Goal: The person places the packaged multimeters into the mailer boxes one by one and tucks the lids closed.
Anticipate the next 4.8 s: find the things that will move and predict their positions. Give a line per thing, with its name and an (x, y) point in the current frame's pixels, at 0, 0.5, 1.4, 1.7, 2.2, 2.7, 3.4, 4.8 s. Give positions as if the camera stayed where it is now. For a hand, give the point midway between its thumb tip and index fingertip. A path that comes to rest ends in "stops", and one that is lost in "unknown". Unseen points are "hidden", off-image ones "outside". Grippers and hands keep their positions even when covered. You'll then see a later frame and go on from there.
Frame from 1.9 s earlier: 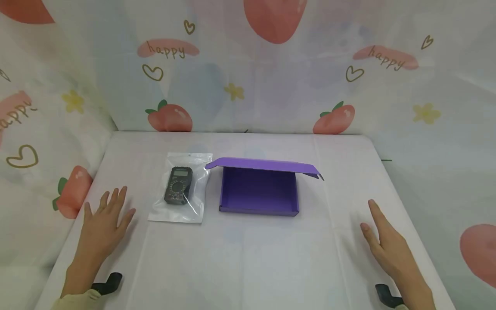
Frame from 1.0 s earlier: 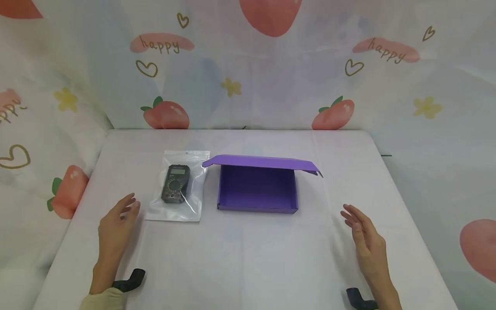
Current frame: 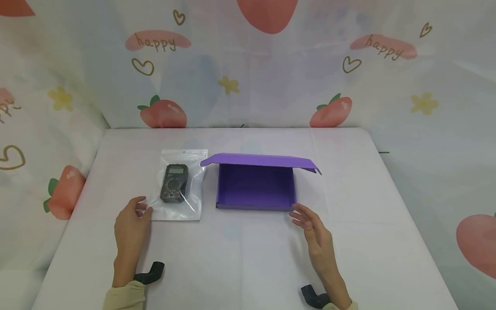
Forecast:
black multimeter in clear plastic bag: (174, 183) (174, 183) (176, 182) (177, 183) (178, 187) (179, 193) (184, 197) (185, 197)
left hand: (156, 202) (155, 205) (158, 203) (161, 204) (164, 210) (170, 220) (185, 228) (173, 179)
right hand: (311, 213) (289, 212) (236, 220) (231, 217) (220, 210) (221, 208) (226, 206) (228, 205)

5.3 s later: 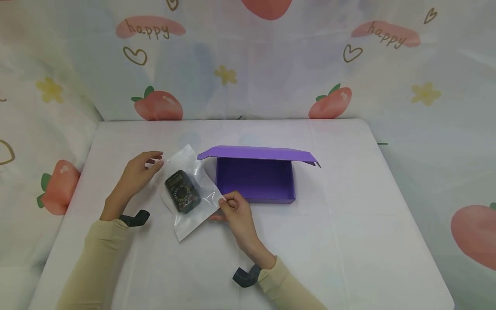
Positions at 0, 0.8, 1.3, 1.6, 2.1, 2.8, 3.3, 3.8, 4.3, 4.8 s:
black multimeter in clear plastic bag: (183, 192) (183, 192) (191, 198) (203, 201) (225, 199) (250, 193) (253, 191) (253, 190) (254, 189) (253, 185)
left hand: (172, 158) (174, 163) (171, 173) (179, 180) (194, 186) (217, 188) (222, 185) (224, 186) stops
right hand: (228, 200) (229, 198) (244, 193) (259, 190) (278, 182) (304, 179) (303, 180) (303, 181) (300, 189) (299, 191)

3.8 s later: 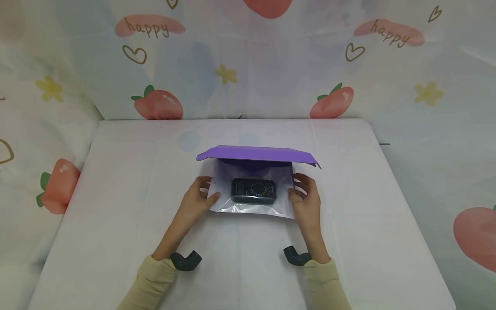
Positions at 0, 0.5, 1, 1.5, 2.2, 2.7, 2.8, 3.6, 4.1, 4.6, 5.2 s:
black multimeter in clear plastic bag: (253, 190) (254, 190) (253, 185) (254, 183) (254, 179) stops
purple cardboard mailer box: (254, 172) (254, 172) (254, 172) (254, 172) (254, 172) (254, 172) (254, 172) (254, 172) (254, 163) (255, 158) (254, 158)
left hand: (224, 186) (225, 188) (226, 188) (233, 188) (237, 188) (237, 185) (237, 185) (212, 160) (211, 145) (214, 139) (213, 136)
right hand: (303, 181) (301, 190) (300, 191) (301, 190) (301, 186) (300, 185) (300, 185) (314, 167) (313, 155) (312, 149) (286, 167)

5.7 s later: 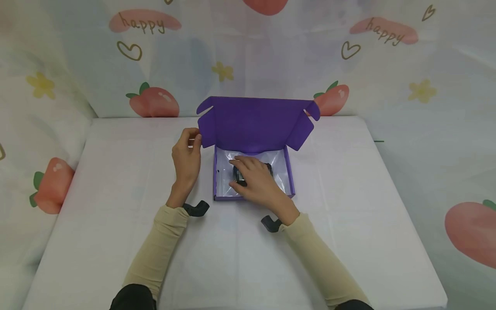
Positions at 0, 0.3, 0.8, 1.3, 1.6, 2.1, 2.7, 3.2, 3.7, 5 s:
right hand: (239, 172) (230, 172) (227, 174) (227, 177) (228, 178) (228, 172) (227, 172) (228, 173) (227, 175) (271, 161)

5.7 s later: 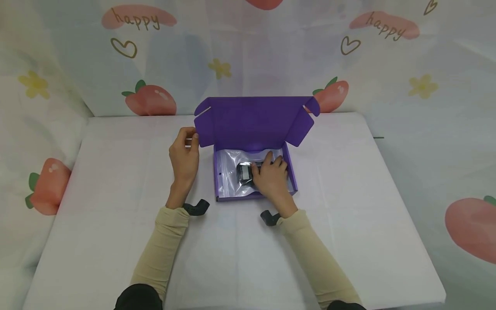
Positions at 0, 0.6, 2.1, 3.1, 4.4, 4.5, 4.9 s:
right hand: (271, 157) (269, 152) (263, 158) (263, 173) (309, 146) stops

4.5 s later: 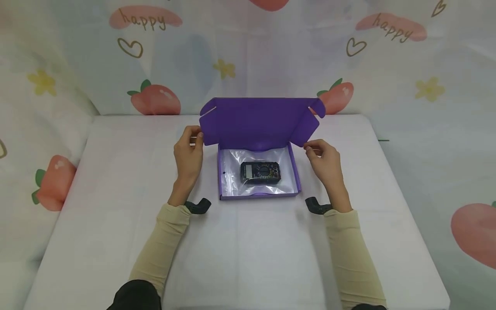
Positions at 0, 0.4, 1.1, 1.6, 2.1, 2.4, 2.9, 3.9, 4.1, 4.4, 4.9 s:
left hand: (212, 132) (212, 128) (220, 144) (230, 157) (228, 158) (231, 156) (231, 158) (291, 170) stops
right hand: (315, 147) (315, 147) (301, 161) (301, 163) (301, 165) (302, 166) (301, 165) (302, 176) stops

